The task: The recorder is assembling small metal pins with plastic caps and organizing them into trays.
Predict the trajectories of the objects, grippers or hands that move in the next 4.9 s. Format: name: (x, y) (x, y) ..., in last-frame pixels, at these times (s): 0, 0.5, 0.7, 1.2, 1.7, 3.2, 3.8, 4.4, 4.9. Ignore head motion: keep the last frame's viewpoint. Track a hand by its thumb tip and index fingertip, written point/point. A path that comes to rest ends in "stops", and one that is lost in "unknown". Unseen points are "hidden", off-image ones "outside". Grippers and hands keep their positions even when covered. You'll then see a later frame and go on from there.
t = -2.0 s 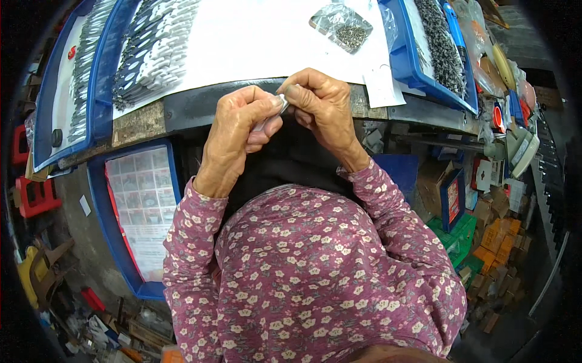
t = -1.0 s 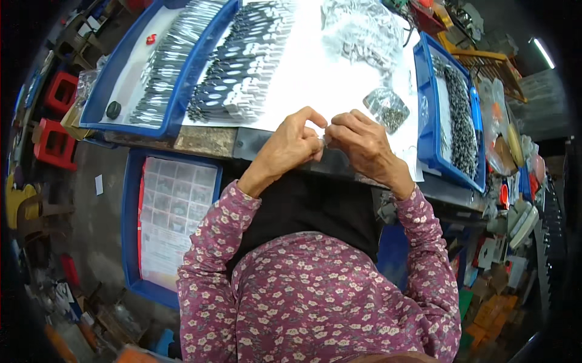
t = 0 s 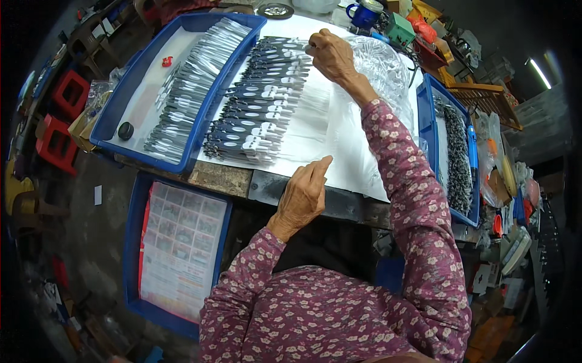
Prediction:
assembled metal compass with white cap: (293, 50) (275, 70) (271, 93) (262, 99) (259, 100) hidden hidden hidden hidden
left hand: (319, 178)/(328, 157) (319, 178)/(329, 160) (319, 178)/(328, 160) (319, 178)/(329, 163) (319, 180)/(328, 165) (157, 132)/(161, 119) (164, 132)/(164, 117) (159, 126)/(159, 119) (132, 111)/(133, 109)
right hand: (310, 53)/(315, 48) (292, 70)/(298, 67) (284, 92)/(291, 88) (279, 101)/(282, 97) (280, 100)/(276, 94) (364, 209)/(366, 200) (438, 152)/(439, 150) (431, 151)/(434, 151) (452, 144)/(450, 147)

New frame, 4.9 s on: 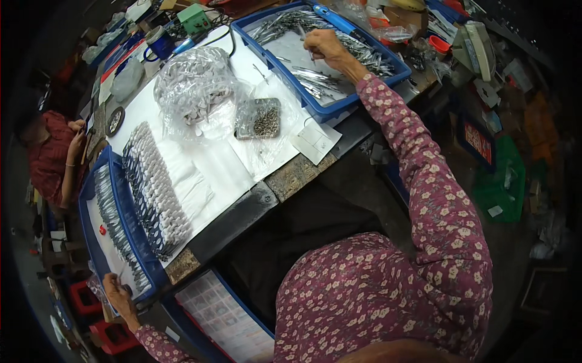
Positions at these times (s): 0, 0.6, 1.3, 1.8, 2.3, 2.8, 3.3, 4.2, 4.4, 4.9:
pointed metal compass leg: (121, 275) (213, 204) (228, 211) (254, 223) (260, 224) (261, 229) (262, 233) (253, 198) (249, 201) (248, 204)
metal compass leg with clamp screw: (305, 36) (214, 179) (256, 208) (260, 217) (265, 223) (265, 228) (266, 233) (257, 198) (253, 201) (252, 204)
left hand: (116, 279)/(115, 278) (199, 216)/(196, 202) (220, 204)/(215, 201) (236, 206)/(239, 207) (243, 206)/(245, 209) (247, 210)/(249, 212) (252, 212)/(256, 216) (254, 199)/(249, 199) (253, 203)/(247, 203) (250, 207)/(245, 205)
right hand: (303, 44)/(304, 47) (231, 191)/(226, 183) (252, 210)/(254, 208) (251, 214)/(239, 194) (253, 215)/(242, 197) (252, 204)/(242, 200) (250, 206)/(245, 207) (218, 109)/(214, 108) (214, 103)/(209, 100) (212, 105)/(207, 99)

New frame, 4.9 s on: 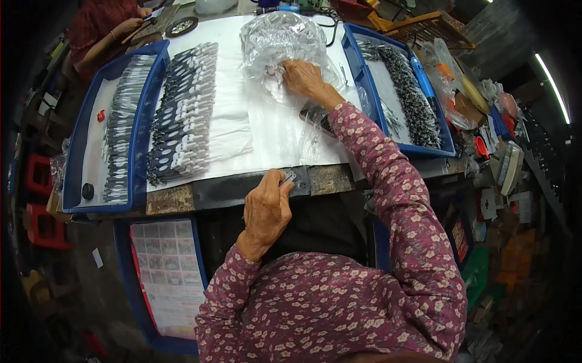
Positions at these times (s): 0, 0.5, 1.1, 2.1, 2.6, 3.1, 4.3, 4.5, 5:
pointed metal compass leg: (286, 180) (278, 174) (280, 168) (288, 187) (285, 232) (298, 265) (304, 267) (303, 264) (300, 246)
metal compass leg with clamp screw: (290, 181) (281, 175) (283, 170) (290, 190) hidden hidden hidden hidden hidden
white plastic compass cap: hidden hidden (304, 149) (297, 181) (296, 226) (306, 262) (310, 264) (310, 261) (309, 243)
left hand: (286, 183)/(282, 179) (279, 180)/(274, 175) (279, 175)/(276, 171) (291, 190)/(286, 187) (287, 235)/(286, 227) (301, 268)/(298, 260) (303, 269)/(302, 265) (302, 265)/(301, 263) (302, 248)/(301, 243)
right hand: (288, 75)/(287, 67) (297, 85)/(301, 78) (308, 139)/(308, 136) (306, 168)/(304, 171) (302, 230)/(295, 225) (311, 268)/(309, 258) (312, 269)/(309, 260) (311, 265)/(308, 258) (326, 227)/(322, 224)

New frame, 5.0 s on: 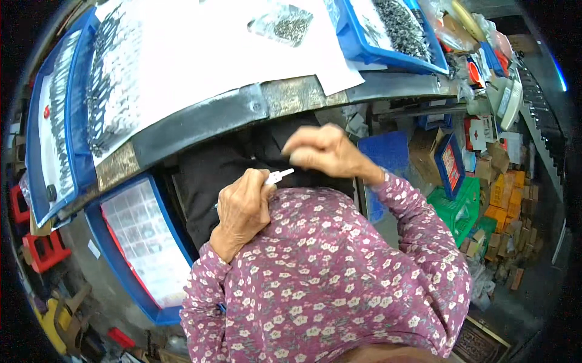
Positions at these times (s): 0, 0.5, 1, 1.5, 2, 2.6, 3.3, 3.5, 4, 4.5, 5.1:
pointed metal compass leg: (266, 182) (245, 156) (240, 139) (237, 95) (239, 88) (248, 85) (263, 94) (259, 91) (254, 95) (250, 96) (248, 93)
white plastic compass cap: (277, 176) (262, 145) (253, 127) (243, 81) (243, 77) (253, 73) (269, 82) (265, 80) (260, 85) (256, 86) (254, 82)
left hand: (270, 184)/(267, 178) (255, 153)/(252, 147) (250, 139)/(246, 135) (241, 90)/(239, 87) (243, 85)/(238, 82) (250, 83)/(246, 79) (270, 88)/(265, 87) (266, 87)/(260, 85) (258, 94)/(253, 92) (255, 95)/(250, 92) (253, 89)/(248, 88)
right hand: (295, 154)/(290, 151) (298, 31)/(298, 28) (296, 29)/(299, 29) (279, 51)/(279, 47) (254, 72)/(256, 61) (262, 73)/(269, 59) (274, 80)/(269, 59) (286, 63)/(277, 51) (290, 31)/(290, 28) (287, 30)/(288, 28) (292, 25)/(291, 26)

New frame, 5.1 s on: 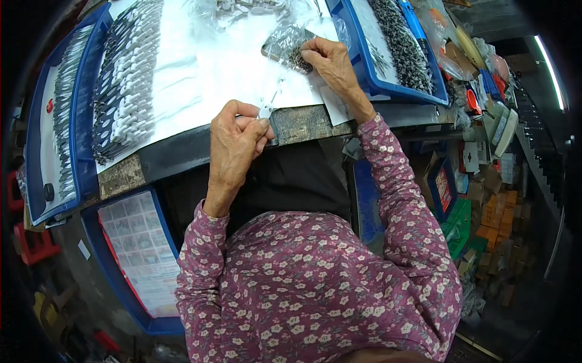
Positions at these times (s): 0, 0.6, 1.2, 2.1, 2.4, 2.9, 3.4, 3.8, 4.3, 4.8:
pointed metal compass leg: (260, 121) (254, 114) (252, 115) (255, 125) (248, 132) (237, 145) (227, 134) (217, 119) (128, 83) (119, 94)
metal compass leg with clamp screw: hidden hidden hidden hidden hidden (240, 147) (229, 135) (179, 109) (129, 85) (120, 95)
white plastic compass cap: (266, 111) (259, 103) (258, 106) (263, 115) (255, 119) (249, 122) (235, 122) (218, 115) (142, 72) (131, 83)
left hand: (265, 118)/(260, 116) (259, 113)/(254, 110) (254, 116)/(249, 110) (260, 127)/(257, 122) (250, 124)/(249, 125) (240, 117)/(243, 127) (230, 118)/(227, 123) (214, 114)/(212, 99) (170, 142)/(168, 124) (169, 160)/(168, 147)
right hand: (304, 52)/(302, 52) (287, 76)/(287, 76) (270, 104)/(274, 100) (267, 113)/(262, 105) (263, 108)/(253, 111) (253, 111)/(247, 114) (245, 120)/(235, 112) (230, 109)/(219, 103) (141, 75)/(143, 67) (131, 80)/(131, 72)

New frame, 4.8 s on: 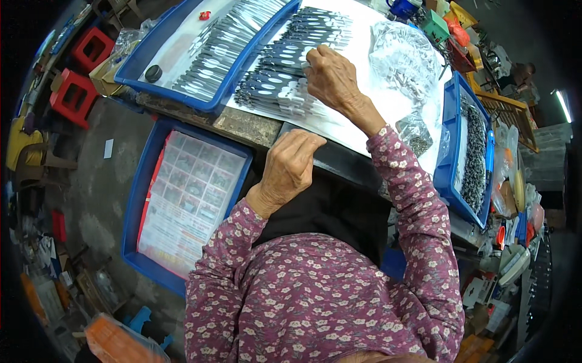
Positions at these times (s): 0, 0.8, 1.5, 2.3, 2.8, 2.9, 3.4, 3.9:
pointed metal compass leg: hidden hidden hidden (172, 43) (237, 3) (250, 13) (314, 85) (369, 169)
left hand: (308, 149)/(320, 140) (196, 69)/(201, 65) (185, 71)/(182, 67) (143, 46)/(146, 43) (191, 11)/(209, 7) (198, 7)/(223, 7) (340, 81)/(351, 76) (376, 156)/(377, 149)
right hand: (309, 70)/(314, 65) (324, 72)/(325, 65) (385, 122)/(388, 117) (456, 155)/(454, 152) (451, 152)/(452, 150) (452, 152)/(453, 149) (461, 146)/(464, 148) (459, 158)/(450, 154)

